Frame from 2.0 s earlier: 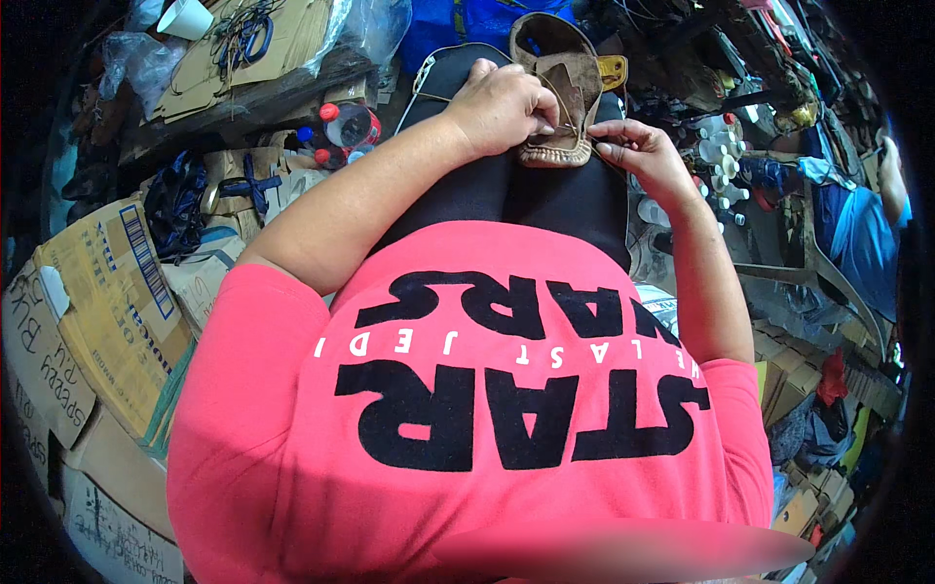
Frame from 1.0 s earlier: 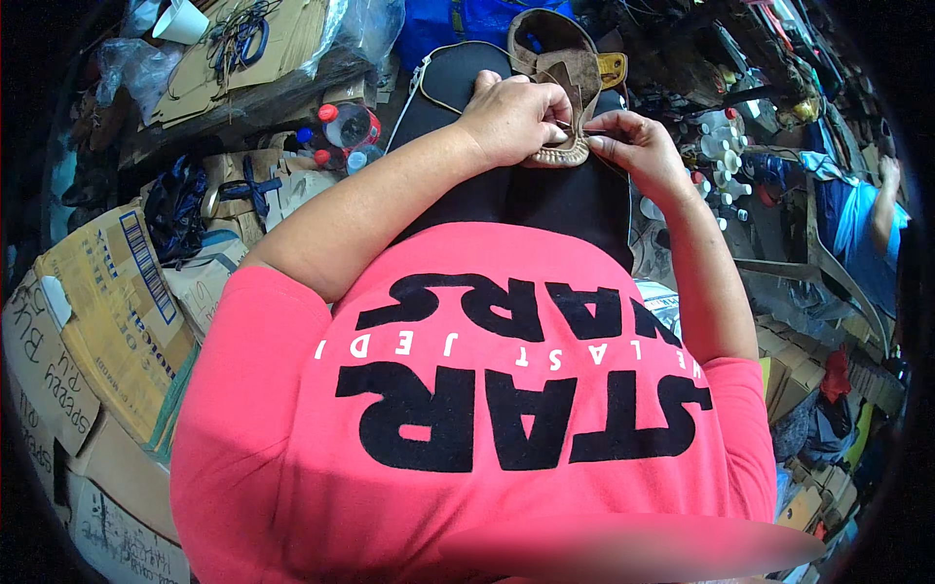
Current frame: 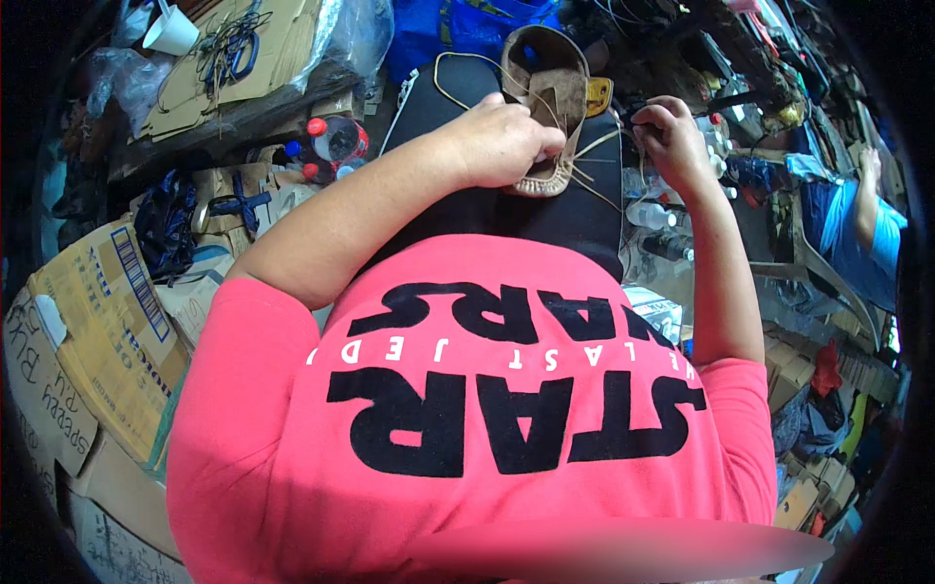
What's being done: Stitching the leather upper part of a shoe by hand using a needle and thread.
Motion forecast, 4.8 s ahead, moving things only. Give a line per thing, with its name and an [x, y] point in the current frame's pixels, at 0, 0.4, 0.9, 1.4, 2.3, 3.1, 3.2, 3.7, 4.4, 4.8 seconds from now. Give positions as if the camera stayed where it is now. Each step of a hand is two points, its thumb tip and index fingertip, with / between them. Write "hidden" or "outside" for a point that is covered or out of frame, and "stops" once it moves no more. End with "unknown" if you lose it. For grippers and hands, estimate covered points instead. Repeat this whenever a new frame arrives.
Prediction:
tan stitching thread: [581, 152] [559, 144] [548, 151] [539, 148] [553, 153] [549, 157] [545, 155] [550, 151] [550, 143] [566, 146]
metal sewing needle: [638, 126] hidden hidden hidden [573, 156] hidden hidden hidden hidden hidden
left hand: [542, 156]/[542, 155] [529, 153]/[537, 152] [478, 127]/[476, 123] [290, 116]/[283, 113] [553, 149]/[557, 137] [542, 155]/[556, 139] [538, 142]/[552, 111] [476, 67]/[455, 97] [530, 66]/[492, 61] [573, 137]/[573, 110]
right hand: [634, 125]/[638, 117] [593, 160]/[588, 154] [642, 163]/[636, 157] [683, 213]/[687, 210] [588, 163]/[580, 152] [572, 164]/[564, 155] [575, 169]/[568, 156] [643, 177]/[636, 175] [667, 161]/[655, 150] [564, 165]/[577, 169]

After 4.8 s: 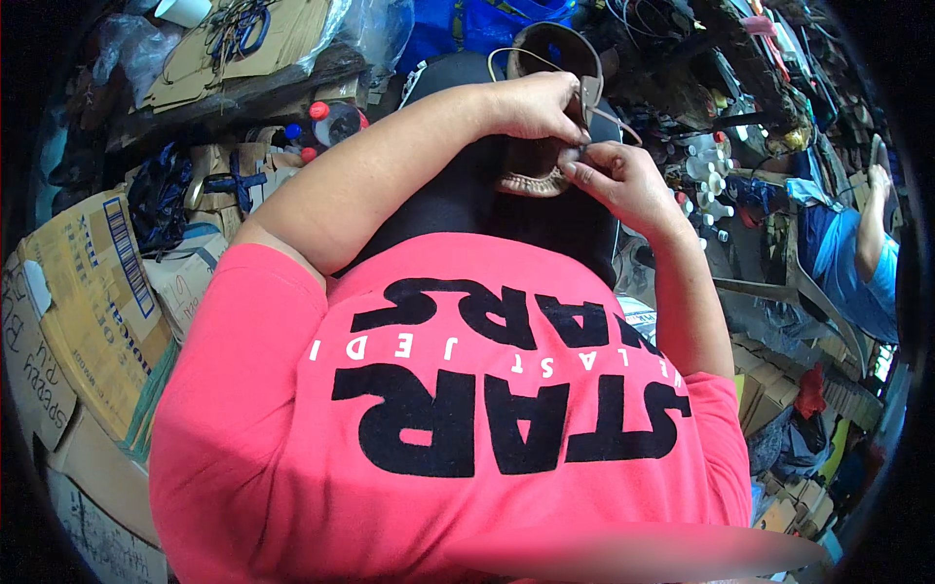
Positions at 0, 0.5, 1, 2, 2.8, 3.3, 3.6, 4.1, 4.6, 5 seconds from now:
tan stitching thread: [573, 150] [582, 185] [571, 175] [573, 173] [564, 171] [559, 169] [550, 167] [556, 174] stops
metal sewing needle: hidden [604, 181] [586, 172] [583, 173] [576, 172] stops
metal sewing needle: hidden hidden hidden hidden hidden hidden [530, 150] [551, 170] stops
left hand: [581, 142]/[583, 116] [589, 147]/[576, 125] [566, 147]/[576, 132] [561, 165]/[585, 151] [554, 161]/[579, 148] [553, 133]/[582, 125] [499, 144]/[534, 134] [520, 162]/[536, 159] [526, 163]/[538, 162] [531, 160]/[545, 161]
right hand: [570, 169]/[582, 175] [606, 212]/[618, 212] [607, 190]/[594, 174] [604, 191]/[588, 172] [591, 189]/[582, 172] [584, 183]/[583, 171] [589, 205]/[576, 182] [599, 196]/[580, 179] [599, 187]/[578, 173] [599, 195]/[575, 171]

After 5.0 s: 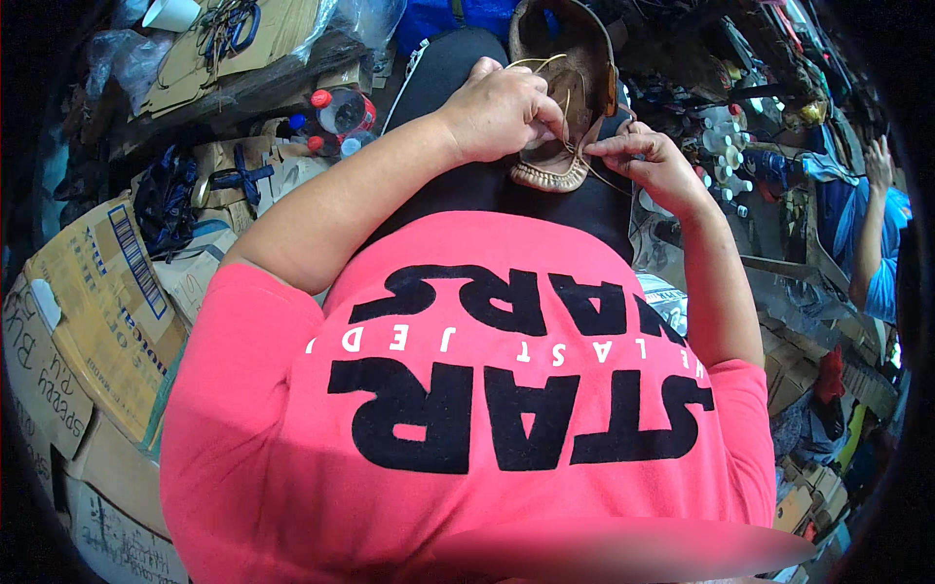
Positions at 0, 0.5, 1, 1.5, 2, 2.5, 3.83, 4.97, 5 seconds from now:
tan stitching thread: [573, 149] [570, 146] [569, 141] [561, 138] [559, 134] [567, 132] [570, 138] stops
left hand: [541, 136]/[556, 136] [546, 139]/[554, 138] [545, 140]/[554, 137] [545, 147]/[543, 139] [528, 151]/[540, 147] [539, 134]/[555, 125] [560, 146]/[561, 134] [538, 137]/[545, 138] [537, 135]/[545, 136]
right hand: [614, 170]/[587, 146] [611, 168]/[586, 147] [610, 167]/[587, 144] [597, 172]/[585, 149] [590, 175]/[586, 151] [595, 167]/[587, 142] [583, 154]/[583, 145] [610, 147]/[605, 139] [607, 147]/[598, 139]

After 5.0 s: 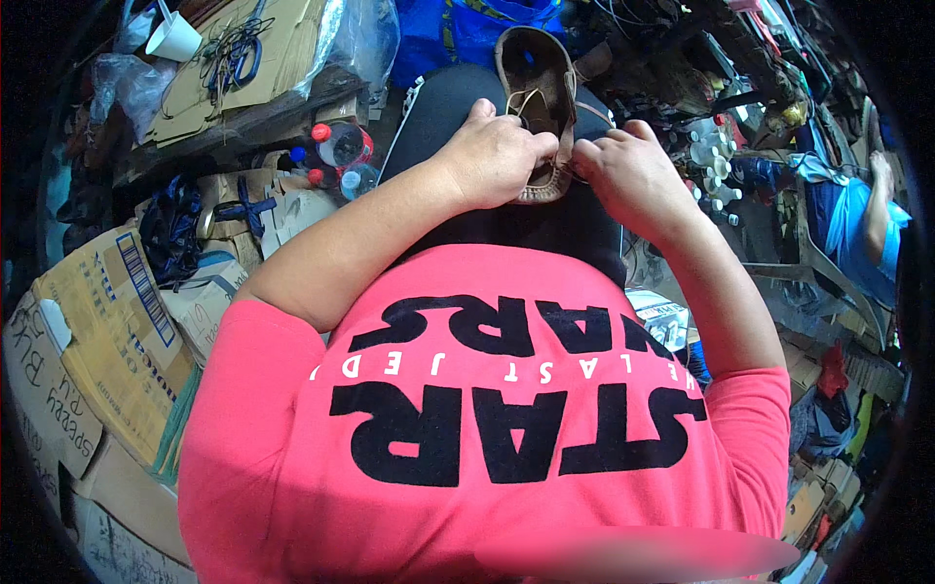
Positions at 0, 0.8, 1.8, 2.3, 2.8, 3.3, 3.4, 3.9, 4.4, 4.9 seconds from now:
tan stitching thread: [568, 164] [568, 164] [555, 158] [550, 161] [541, 159] [542, 157] [544, 156] [548, 157] [561, 159] [567, 166]
metal sewing needle: hidden hidden [572, 158] [563, 160] hidden hidden hidden hidden hidden [588, 180]
left hand: [530, 164]/[537, 164] [510, 194]/[496, 187] [556, 159]/[555, 141] [543, 162]/[562, 154] [537, 149]/[558, 138] [419, 171]/[413, 162] [407, 115]/[403, 125] [365, 49]/[355, 95] [551, 129]/[547, 102] [573, 152]/[569, 126]
right hand: [597, 170]/[588, 163] [633, 179]/[633, 185] [588, 163]/[581, 151] [595, 172]/[577, 165] [585, 170]/[574, 162] [742, 176]/[733, 188] [720, 168]/[706, 168] [641, 207]/[655, 222] [614, 157]/[618, 144] [602, 195]/[619, 197]

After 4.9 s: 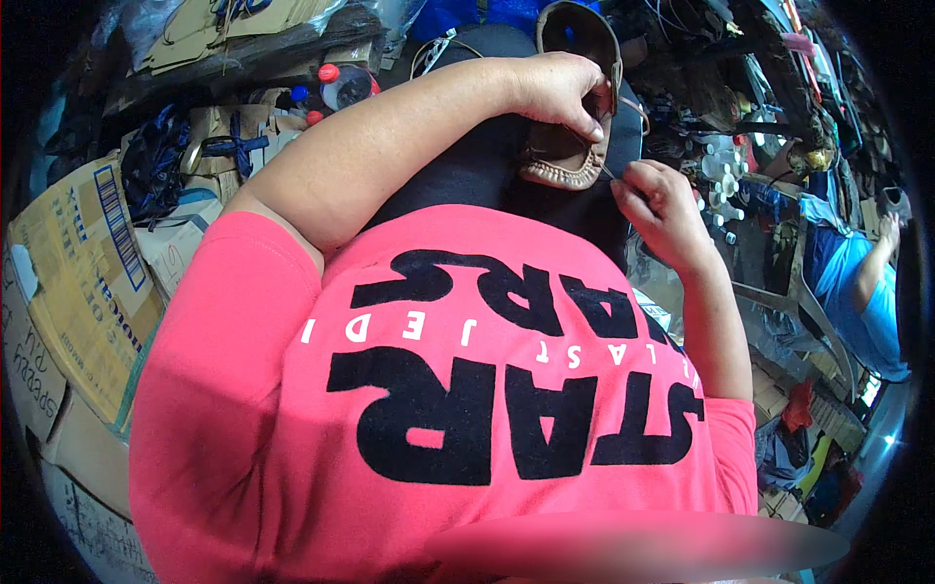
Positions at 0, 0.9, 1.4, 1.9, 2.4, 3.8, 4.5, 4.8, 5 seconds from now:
tan stitching thread: [587, 152] [588, 152] [589, 151] [591, 150] [583, 146] [578, 141] [578, 137] stops
metal sewing needle: [606, 171] [610, 155] [605, 154] [601, 149] [594, 146] stops
left hand: [596, 140]/[595, 112] [585, 129]/[601, 130] [587, 130]/[603, 130] [582, 140]/[600, 131] [574, 108]/[599, 95] [543, 130]/[559, 131] [541, 139]/[553, 136] [546, 149]/[546, 140] [555, 143]/[556, 132]
right hand: [618, 189]/[634, 195] [638, 179]/[624, 159] [629, 174]/[617, 156] [631, 163]/[615, 148] [605, 161]/[600, 149] [619, 160]/[601, 148] [610, 171]/[598, 146] [605, 169]/[599, 146] [600, 164]/[596, 142]

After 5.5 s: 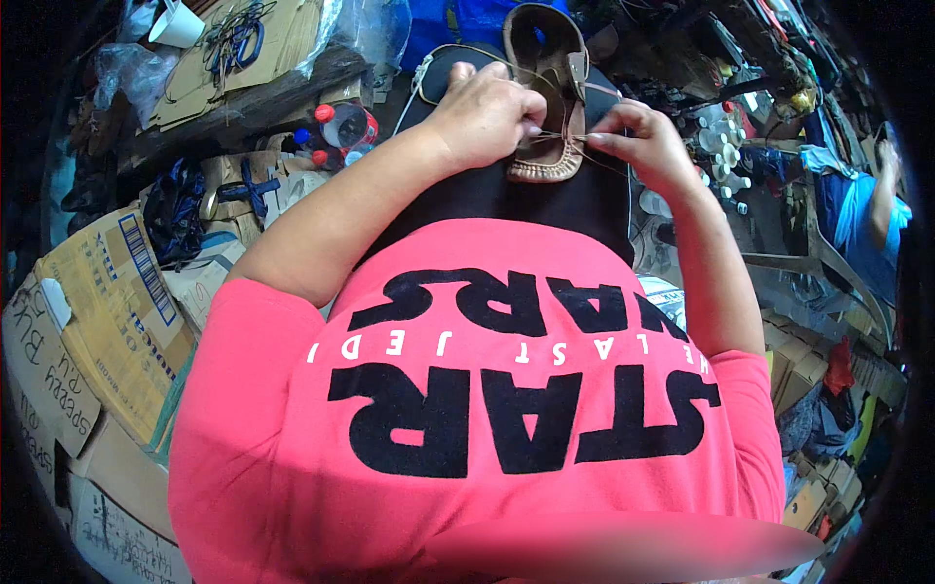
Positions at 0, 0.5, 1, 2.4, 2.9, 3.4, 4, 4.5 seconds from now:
tan stitching thread: [568, 134] [589, 145] [573, 135] [582, 139] [566, 143] [557, 143] stops
left hand: [535, 131]/[534, 125] [550, 137]/[549, 134] [542, 138]/[547, 133] [564, 127]/[568, 88] [563, 137]/[571, 115] [550, 142]/[569, 135] [544, 138]/[570, 133] [546, 123]/[570, 90]
right hand: [593, 141]/[603, 138] [639, 130]/[644, 126] [597, 142]/[585, 135] [617, 136]/[608, 125] [595, 154]/[590, 142] [594, 160]/[584, 147] [588, 156]/[581, 151] [575, 143]/[576, 136]

